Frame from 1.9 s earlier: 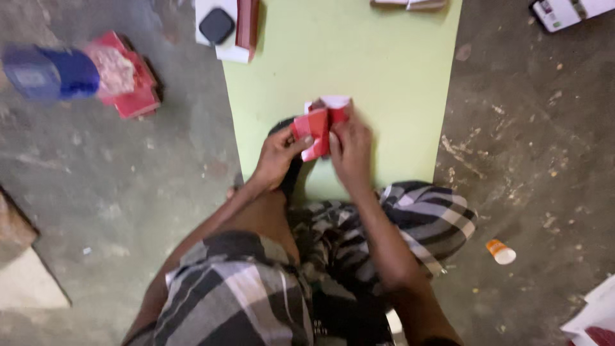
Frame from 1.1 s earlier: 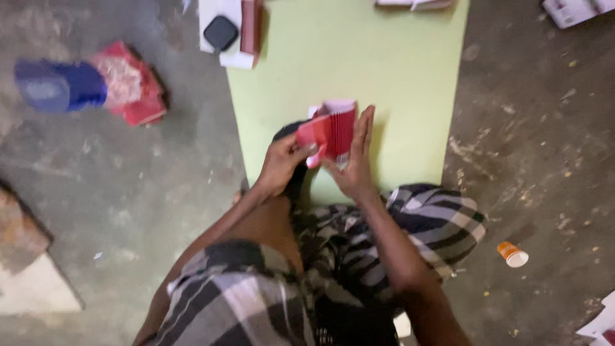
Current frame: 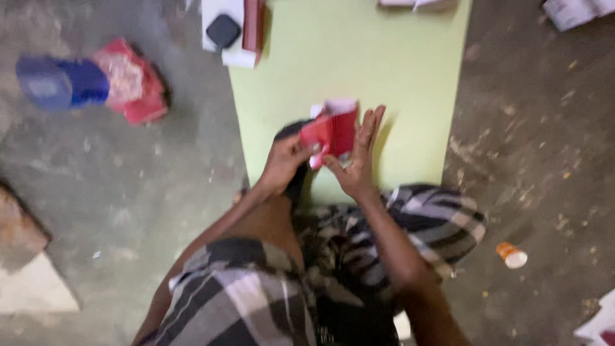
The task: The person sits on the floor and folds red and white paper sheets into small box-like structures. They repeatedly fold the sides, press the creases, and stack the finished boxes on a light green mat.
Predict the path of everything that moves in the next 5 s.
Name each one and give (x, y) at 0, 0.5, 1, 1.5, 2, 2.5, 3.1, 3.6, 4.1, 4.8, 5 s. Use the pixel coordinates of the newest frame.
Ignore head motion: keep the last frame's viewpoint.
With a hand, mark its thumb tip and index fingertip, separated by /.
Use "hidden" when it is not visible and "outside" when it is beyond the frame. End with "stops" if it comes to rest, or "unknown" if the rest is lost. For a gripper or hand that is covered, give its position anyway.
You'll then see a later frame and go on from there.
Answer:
left hand: (321, 146)/(318, 147) (317, 147)/(322, 140) (320, 147)/(323, 140) (320, 146)/(323, 140) (317, 143)/(320, 128) (309, 142)/(311, 141) (313, 145)/(313, 150) stops
right hand: (341, 133)/(382, 108) (333, 138)/(379, 108) (336, 139)/(381, 108) (337, 138)/(379, 109) (341, 151)/(349, 125) (343, 169)/(343, 153) (339, 133)/(379, 106) (324, 154)/(366, 115) (334, 133)/(380, 106) (322, 150)/(368, 110) (323, 149)/(370, 108)

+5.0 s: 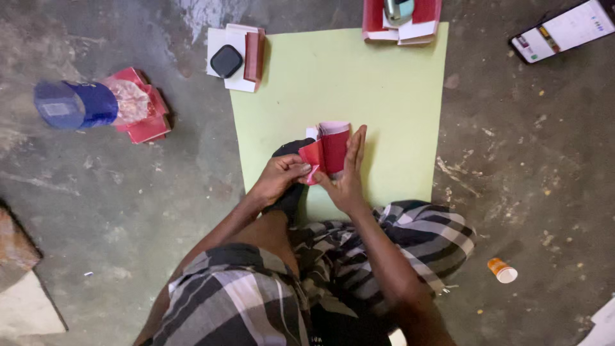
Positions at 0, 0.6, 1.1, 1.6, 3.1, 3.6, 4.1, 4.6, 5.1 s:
stack of red and white folded paper sheets: (325, 152) (325, 152) (324, 151) (324, 152) (334, 147) (336, 149) (336, 145) (316, 151) (332, 147)
left hand: (305, 166)/(306, 168) (305, 165)/(305, 168) (305, 166)/(305, 170) (304, 165)/(302, 169) (335, 173)/(348, 123) (334, 176)/(348, 123) (335, 172)/(334, 115) (310, 143)/(310, 144) (327, 156)/(336, 137)
right hand: (318, 168)/(361, 130) (316, 169)/(360, 129) (329, 151)/(378, 127) (321, 158)/(362, 127) (357, 152)/(361, 151) (367, 126)/(355, 113) (365, 105)/(353, 92) (353, 158)/(329, 164) (340, 156)/(342, 146)

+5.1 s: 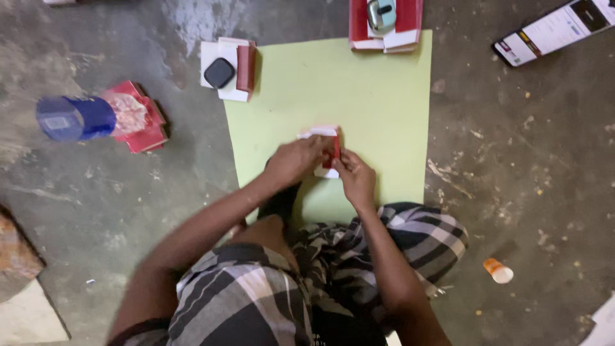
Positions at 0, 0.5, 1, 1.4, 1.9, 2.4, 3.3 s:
stack of red and white folded paper sheets: (325, 152) (351, 97) (346, 19) (365, 21) (379, 9) stops
stack of red and white folded paper sheets: (231, 68) (231, 68) (231, 68) (231, 68) (231, 68) (231, 68) (321, 183)
small black square case: (219, 73) (219, 73) (219, 73) (219, 73) (219, 73) (225, 76) (192, 82)
small mint green and silver case: (381, 13) (381, 13) (385, 19) (403, 13) (394, 12) stops
left hand: (322, 161)/(330, 142) (328, 109)/(329, 104) (331, 12)/outside (362, 11)/(348, 16) (354, 25)/(344, 9) (238, 86)/(224, 52) (324, 164)/(330, 150)
right hand: (335, 161)/(337, 151) (358, 106)/(374, 89) (370, 38)/outside (393, 32)/(418, 7) (386, 50)/(401, 39) (238, 105)/(267, 74) (341, 166)/(347, 153)

